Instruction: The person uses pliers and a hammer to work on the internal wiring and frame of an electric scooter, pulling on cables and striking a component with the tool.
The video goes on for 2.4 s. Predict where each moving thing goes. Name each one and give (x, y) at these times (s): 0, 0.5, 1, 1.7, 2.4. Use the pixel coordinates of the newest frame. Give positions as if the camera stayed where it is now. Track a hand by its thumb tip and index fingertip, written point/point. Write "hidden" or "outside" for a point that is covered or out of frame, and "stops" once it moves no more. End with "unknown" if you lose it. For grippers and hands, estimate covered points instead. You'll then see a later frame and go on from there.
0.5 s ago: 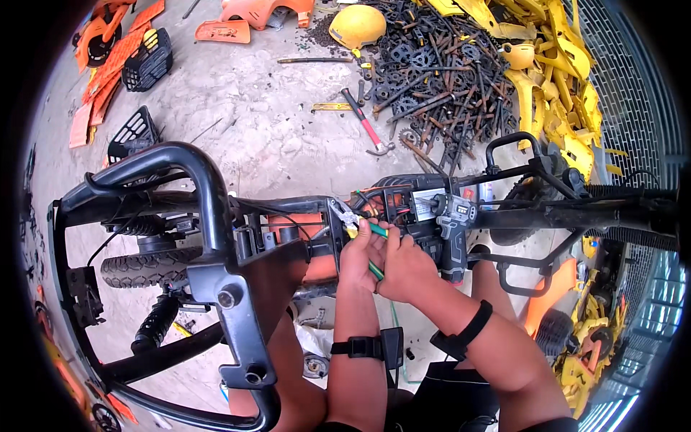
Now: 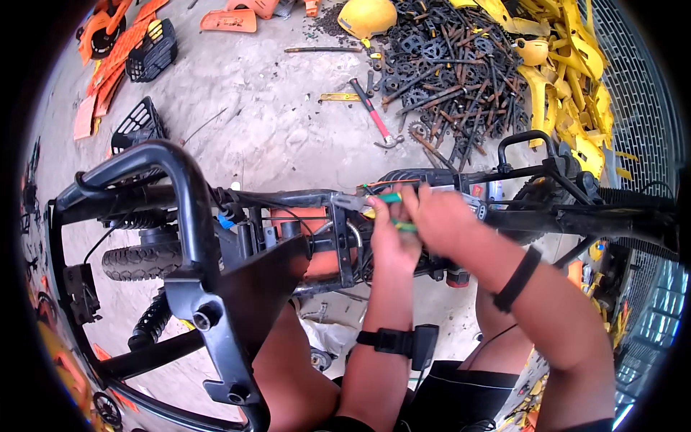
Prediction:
pliers with green and yellow handles: (376, 207) (412, 235) (455, 252) (390, 314) (408, 252)
left hand: (370, 202)/(392, 191) (424, 241)/(413, 239) (466, 279)/(456, 253) (404, 314)/(400, 306) (421, 279)/(394, 258)
right hand: (423, 223)/(414, 188) (416, 287)/(430, 258) (437, 310)/(447, 279) (416, 367)/(391, 335) (454, 248)/(470, 241)

